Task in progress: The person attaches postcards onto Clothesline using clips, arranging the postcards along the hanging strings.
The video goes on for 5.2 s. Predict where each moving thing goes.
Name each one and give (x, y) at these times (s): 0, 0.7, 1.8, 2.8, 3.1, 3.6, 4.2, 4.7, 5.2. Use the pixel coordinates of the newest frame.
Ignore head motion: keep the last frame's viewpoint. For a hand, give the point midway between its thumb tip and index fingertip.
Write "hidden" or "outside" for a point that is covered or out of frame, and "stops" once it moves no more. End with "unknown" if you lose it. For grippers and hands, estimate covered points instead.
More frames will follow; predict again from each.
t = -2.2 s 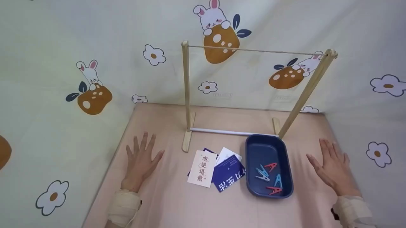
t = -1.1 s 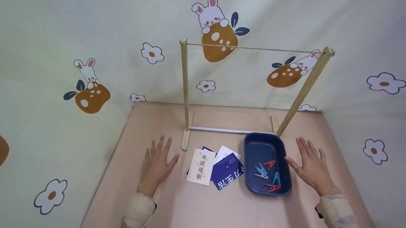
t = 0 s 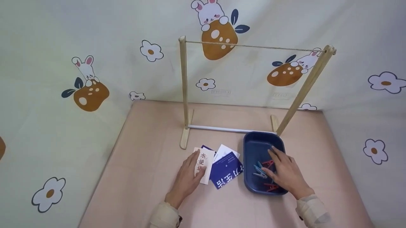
left hand: (199, 161) (228, 172) (246, 182) stops
right hand: (263, 162) (256, 168) (257, 174) (256, 174) (256, 174) (256, 174) (255, 177) (252, 175) (251, 172)

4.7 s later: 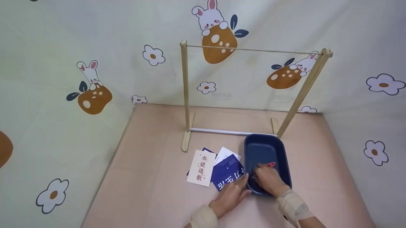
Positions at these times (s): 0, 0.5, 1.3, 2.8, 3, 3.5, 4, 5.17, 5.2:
pink postcard with red characters: (202, 168) (202, 168) (202, 168) (201, 168) (199, 169) (199, 170) (199, 159) (203, 109) (203, 108)
gray clip: hidden hidden (252, 157) (246, 151) (245, 153) (245, 152) (244, 145) (232, 87) (231, 85)
left hand: (247, 183) (247, 185) (244, 185) (192, 177) (190, 177) (188, 177) (187, 168) (191, 122) (191, 121)
right hand: (253, 178) (252, 174) (249, 155) (242, 151) (241, 152) (241, 152) (240, 145) (226, 86) (226, 84)

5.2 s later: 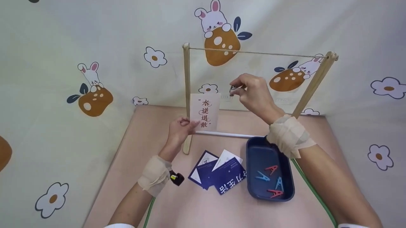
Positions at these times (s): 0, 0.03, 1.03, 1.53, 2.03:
pink postcard with red characters: (205, 112) (205, 111) (200, 73) (200, 71) (200, 70)
gray clip: (235, 90) (234, 89) (216, 47) stops
left hand: (193, 125) (193, 124) (190, 87) (189, 84) (190, 83)
right hand: (229, 90) (229, 87) (215, 43) (213, 42) (212, 39)

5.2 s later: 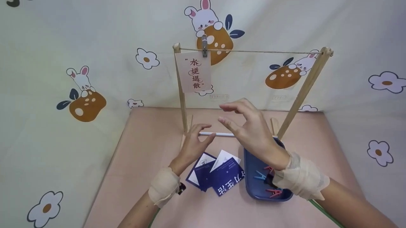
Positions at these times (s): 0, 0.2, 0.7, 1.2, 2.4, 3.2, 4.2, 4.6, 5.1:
left hand: (211, 132) (213, 138) (231, 154) (239, 168) (248, 179) (248, 180) (248, 180) (247, 181) (245, 183)
right hand: (217, 114) (222, 126) (235, 143) (245, 159) (254, 175) (255, 177) (256, 181) stops

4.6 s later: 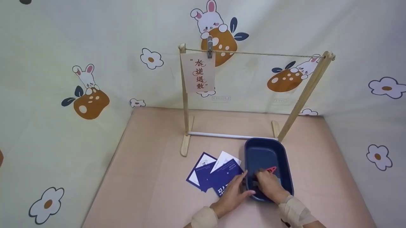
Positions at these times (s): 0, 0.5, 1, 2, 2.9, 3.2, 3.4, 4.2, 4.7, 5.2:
navy postcard with large white characters: (225, 175) (225, 175) (225, 175) (227, 177) (224, 179) (224, 179) (224, 178) (227, 156) (228, 129) (221, 100)
light blue clip: hidden hidden hidden (245, 154) (243, 155) (244, 155) (243, 156) (246, 139) (244, 118) (248, 95)
left hand: (248, 182) (245, 184) (232, 181) (216, 176) (212, 182) (211, 182) (212, 181) (213, 162) (215, 138) (207, 112)
right hand: (254, 183) (254, 182) (249, 171) (240, 155) (239, 155) (239, 156) (240, 156) (242, 139) (242, 117) (245, 93)

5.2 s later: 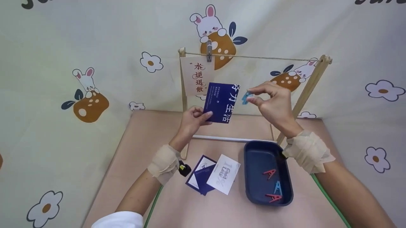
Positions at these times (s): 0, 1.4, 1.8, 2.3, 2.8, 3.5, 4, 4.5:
navy postcard with large white characters: (221, 103) (225, 79) stops
light blue clip: (247, 98) (239, 52) stops
left hand: (206, 115) (211, 92) (211, 93) (210, 93) (211, 94) (211, 102) (221, 119) (240, 144)
right hand: (244, 96) (238, 46) (237, 47) (233, 49) (232, 48) (241, 44) (252, 64) (256, 91)

